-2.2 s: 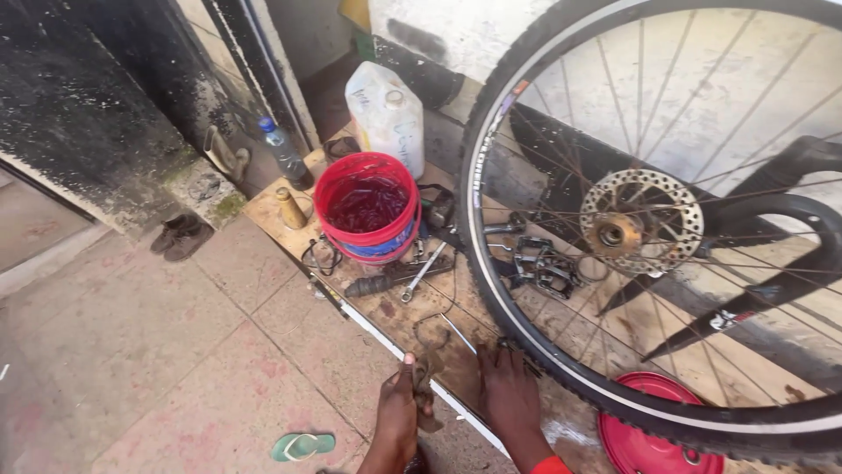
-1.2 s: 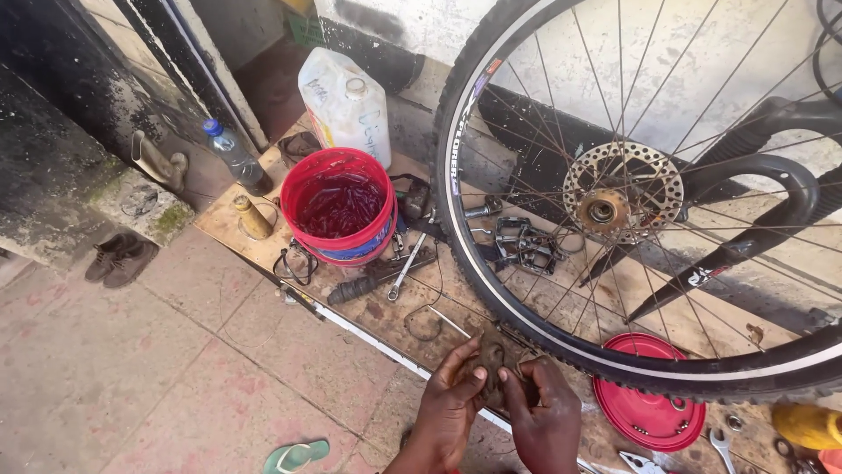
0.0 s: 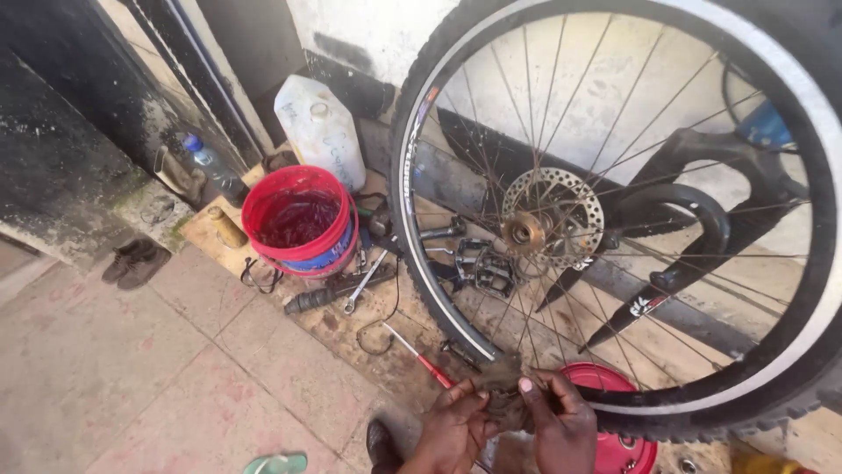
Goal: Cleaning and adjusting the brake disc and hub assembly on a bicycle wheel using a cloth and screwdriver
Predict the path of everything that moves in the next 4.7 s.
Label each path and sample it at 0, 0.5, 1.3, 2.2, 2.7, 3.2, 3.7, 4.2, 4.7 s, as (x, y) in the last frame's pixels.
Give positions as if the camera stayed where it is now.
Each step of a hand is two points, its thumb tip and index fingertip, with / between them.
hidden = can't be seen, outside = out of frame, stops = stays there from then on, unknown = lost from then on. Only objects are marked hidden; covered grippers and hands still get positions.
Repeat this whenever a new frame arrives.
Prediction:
dirty brown rag: (503, 392) (483, 374) (477, 369) (483, 376) (481, 374) (466, 377) (460, 396) (463, 418) (458, 421)
small metal hub nut: hidden hidden (517, 368) hidden hidden (465, 365) (460, 382) hidden hidden
left hand: (490, 389)/(494, 380) (476, 366)/(482, 356) (464, 348)/(477, 343) (455, 366)/(465, 343) (462, 364)/(463, 345) (465, 375)/(458, 349) (465, 389)/(456, 370) (463, 404)/(456, 391) (436, 390)/(445, 386)
right hand: (523, 378)/(526, 387) (496, 362)/(499, 355) (519, 383)/(518, 356) (512, 356)/(514, 362) (500, 367)/(496, 357) (475, 374)/(475, 365) (467, 388)/(465, 382) (475, 386)/(471, 405) (483, 380)/(471, 401)

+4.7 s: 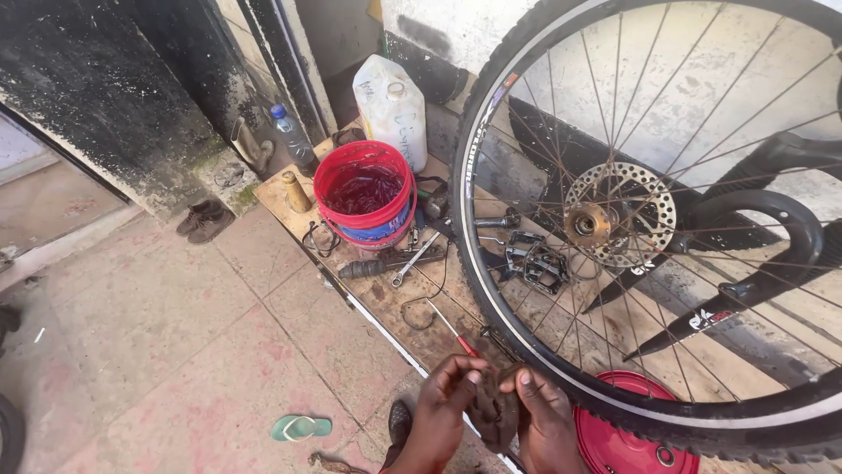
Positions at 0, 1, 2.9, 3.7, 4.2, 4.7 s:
dirty brown rag: (493, 408) (489, 404) (433, 196) stops
left hand: (476, 374)/(485, 372) (493, 388)/(494, 390) (438, 214)/(447, 214) (334, 383)/(338, 381) (340, 382)/(347, 379) (554, 433)/(604, 444)
right hand: (524, 372)/(509, 391) (496, 383)/(494, 372) unknown

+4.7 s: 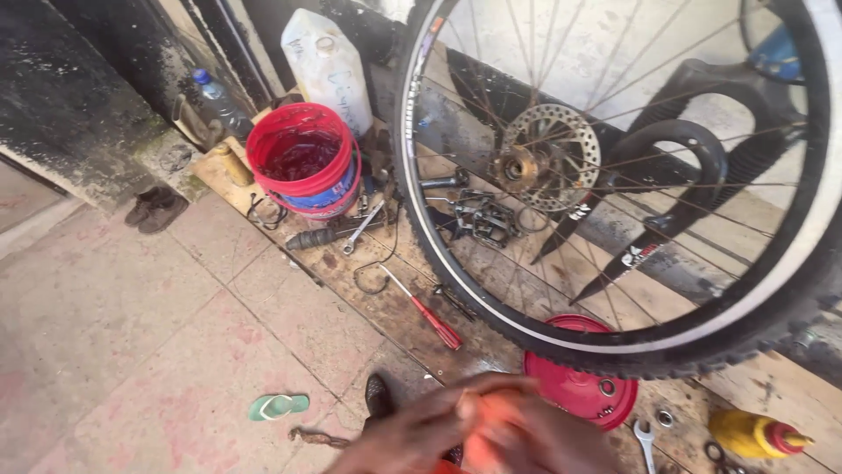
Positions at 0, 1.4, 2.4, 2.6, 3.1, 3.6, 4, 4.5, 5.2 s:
orange cloth: (497, 421) (382, 326) (397, 342) (404, 326) (401, 323) (436, 316) (443, 299) (452, 298) (396, 340)
left hand: (465, 372)/(521, 378) (348, 308)/(370, 324) (384, 327)/(376, 326) (408, 349)/(414, 363) (396, 331)/(387, 337) (419, 347)/(430, 336) (391, 334)/(393, 344) (394, 335)/(413, 349) (390, 315)/(403, 312)
right hand: (477, 397)/(474, 398) (410, 329)/(402, 325) (433, 323)/(437, 345) (425, 327)/(432, 349) (440, 334)/(451, 334) (464, 310)/(468, 320) (503, 248)/(497, 257) (518, 241)/(511, 261) (476, 319)/(466, 305)

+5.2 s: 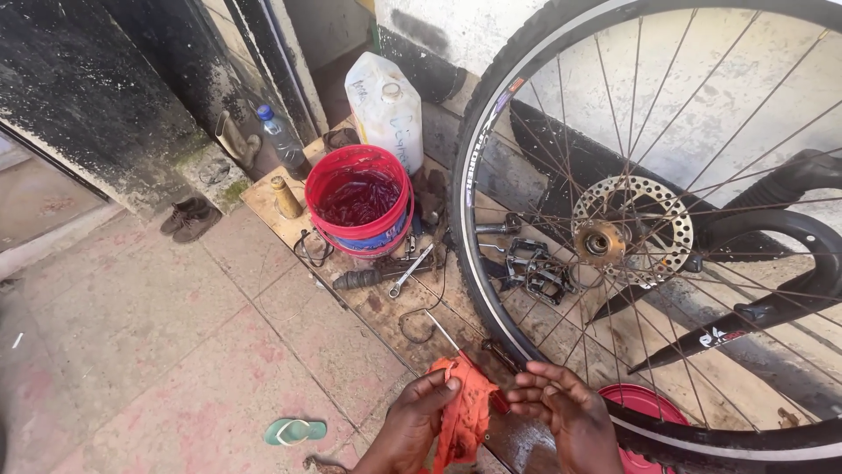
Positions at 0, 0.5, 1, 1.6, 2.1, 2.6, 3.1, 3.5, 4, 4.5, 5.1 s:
orange cloth: (463, 408) (494, 395) (477, 386) (482, 389) (501, 417) (492, 411) (476, 414) (477, 423) (468, 418) (463, 415) (466, 412)
left hand: (458, 380)/(469, 377) (485, 413)/(489, 414) (450, 362)/(452, 387) (461, 372)/(471, 365) (486, 417)/(481, 414) (495, 423)/(500, 400) (467, 401)/(468, 391) (463, 403)/(459, 394) (470, 411)/(468, 394) (466, 415)/(463, 406) (475, 415)/(473, 390)
right hand: (545, 389)/(531, 370) (524, 376)/(502, 412) (495, 405)/(487, 419) (563, 407)/(549, 377) (496, 416)/(503, 409) (500, 438)/(501, 402) (510, 425)/(505, 406) (510, 427)/(500, 418) (484, 426)/(471, 406) (479, 412)/(468, 397) (487, 407)/(460, 398)

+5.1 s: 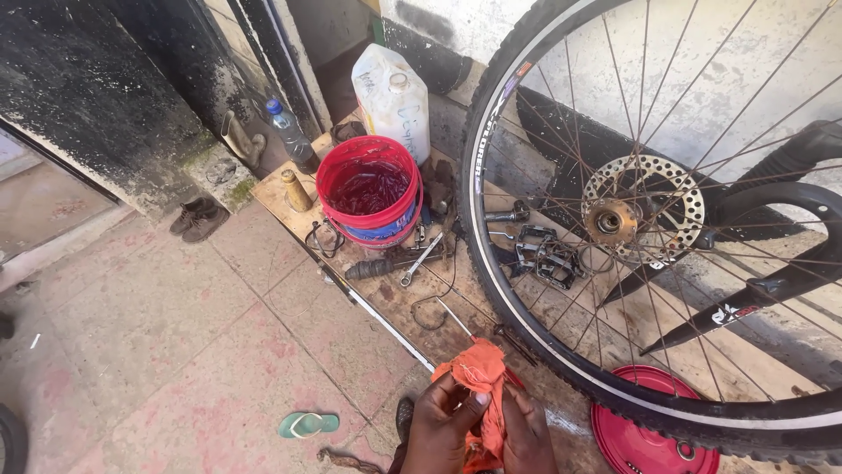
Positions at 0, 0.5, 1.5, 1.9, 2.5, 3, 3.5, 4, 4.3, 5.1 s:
orange cloth: (480, 392) (491, 396) (507, 403) (502, 403) (515, 388) (524, 388) (523, 388) (518, 402) (527, 402) (520, 417)
small metal hub nut: hidden hidden hidden hidden hidden (538, 390) (534, 392) (531, 394) (563, 424) outside
left hand: (489, 394)/(486, 371) (487, 390)/(491, 375) (509, 403)/(513, 381) (507, 390)/(507, 389) (510, 389)/(516, 361) (527, 386)/(529, 375) (518, 385)/(509, 391) (527, 387)/(514, 403) (532, 400)/(524, 406) (512, 401)/(526, 393)
right hand: (501, 387)/(474, 379) (506, 392)/(477, 384) (517, 397)/(485, 395) (511, 396)/(490, 406) (527, 390)/(520, 396) (536, 390)/(533, 387) (541, 391)/(530, 387) (531, 402)/(531, 393) (537, 405)/(543, 393) (588, 450)/(589, 456)

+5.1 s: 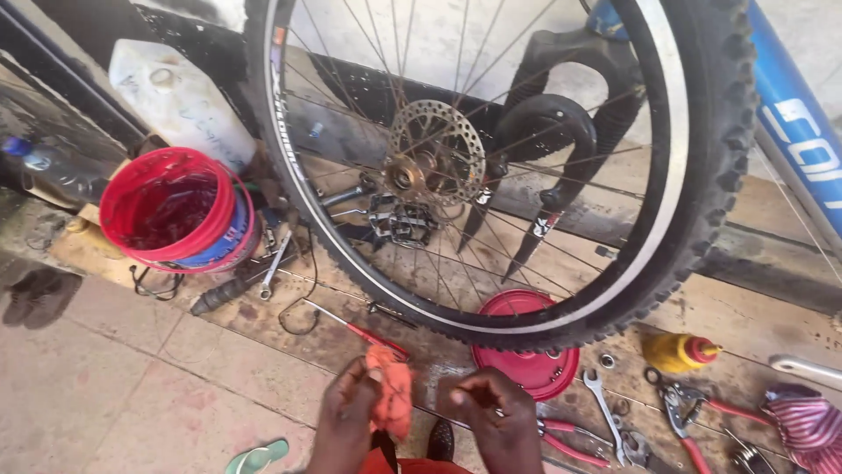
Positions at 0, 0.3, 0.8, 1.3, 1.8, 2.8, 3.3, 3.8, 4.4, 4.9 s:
orange cloth: (389, 390) (360, 390) (312, 405) (275, 350) (311, 256) (342, 273) (367, 260) (436, 284) (434, 296) (415, 345)
bicycle wheel with brake disc: (434, 158) (434, 158) (434, 158) (434, 158) (434, 158) (434, 158) (434, 158) (418, 147) (334, 167) (180, 240)
small metal hub nut: (499, 412) (592, 374) hidden hidden hidden hidden hidden hidden hidden hidden
left hand: (377, 378)/(392, 364) (332, 379)/(340, 358) (249, 383)/(265, 404) (195, 336)/(266, 308) (273, 277)/(319, 249) (324, 248)/(326, 256) (345, 255)/(342, 261) outside outside/(14, 16) outside
right hand: (456, 394)/(459, 398) (570, 393)/(563, 386) (560, 374)/(557, 383) (432, 366)/(430, 340) (367, 253)/(336, 252) (376, 285)/(380, 298) (396, 279)/(387, 262) (487, 298)/(497, 300) (491, 298)/(501, 301) (345, 362)/(341, 336)

